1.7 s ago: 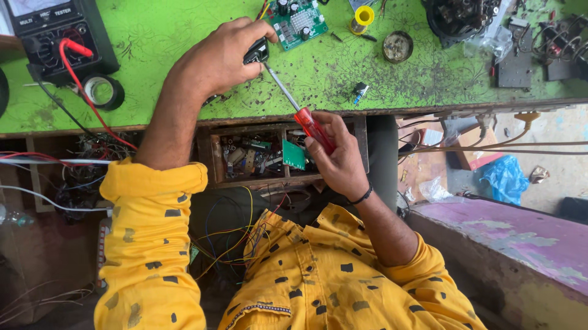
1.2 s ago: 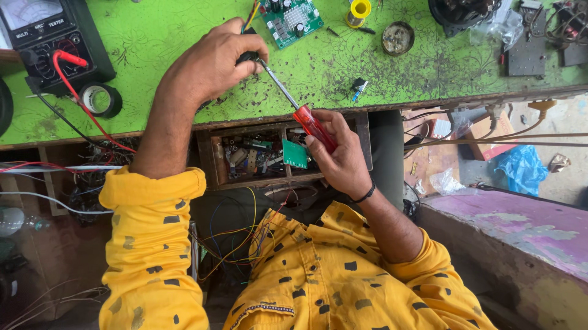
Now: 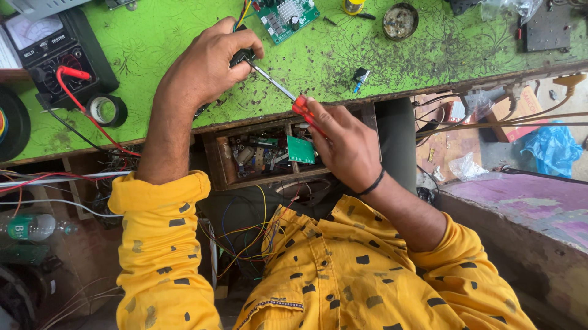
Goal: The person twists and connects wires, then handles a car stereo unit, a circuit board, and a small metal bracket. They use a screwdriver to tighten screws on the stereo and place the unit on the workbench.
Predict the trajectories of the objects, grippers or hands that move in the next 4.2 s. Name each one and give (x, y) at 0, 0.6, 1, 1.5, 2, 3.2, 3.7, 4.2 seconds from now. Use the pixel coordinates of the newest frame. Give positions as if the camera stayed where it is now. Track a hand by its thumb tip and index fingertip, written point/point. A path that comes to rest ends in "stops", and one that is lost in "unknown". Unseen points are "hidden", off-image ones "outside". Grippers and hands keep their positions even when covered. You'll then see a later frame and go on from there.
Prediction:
black car stereo unit: (237, 57) (244, 54) (243, 52) (244, 53) (244, 51) (245, 51) (245, 51) (226, 63)
left hand: (248, 69)/(255, 51) (250, 66)/(253, 29) (247, 61)/(251, 27) (245, 63)/(252, 31) (249, 62)/(254, 30) (248, 59)/(255, 31) (256, 61)/(260, 24) (216, 107)/(208, 40)
right hand: (314, 130)/(310, 96) (301, 132)/(316, 108) (305, 118)/(314, 111) (297, 121)/(313, 111) (295, 134)/(315, 114) (297, 116)/(313, 114) (298, 121)/(309, 112) (297, 115)/(311, 99)

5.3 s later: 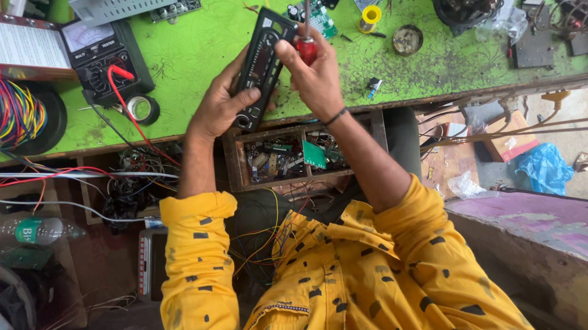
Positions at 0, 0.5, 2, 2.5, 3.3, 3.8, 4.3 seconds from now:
red-handled screwdriver: (306, 41) (316, 51) hidden hidden (316, 119) (312, 111) (311, 111)
black car stereo unit: (262, 70) (273, 82) (258, 73) stops
left hand: (260, 93)/(254, 41) (278, 111)/(262, 60) (267, 92)/(254, 56) (268, 90)/(253, 56) (265, 82)/(250, 58) stops
right hand: (276, 42)/(289, 24) (289, 53)/(280, 45) unknown

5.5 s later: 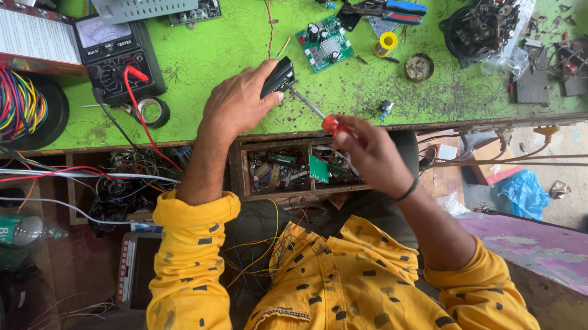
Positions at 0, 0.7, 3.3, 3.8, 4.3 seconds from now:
red-handled screwdriver: (327, 121) (417, 132) hidden hidden outside
right hand: (338, 136)/(332, 117) (462, 145)/(452, 130) unknown

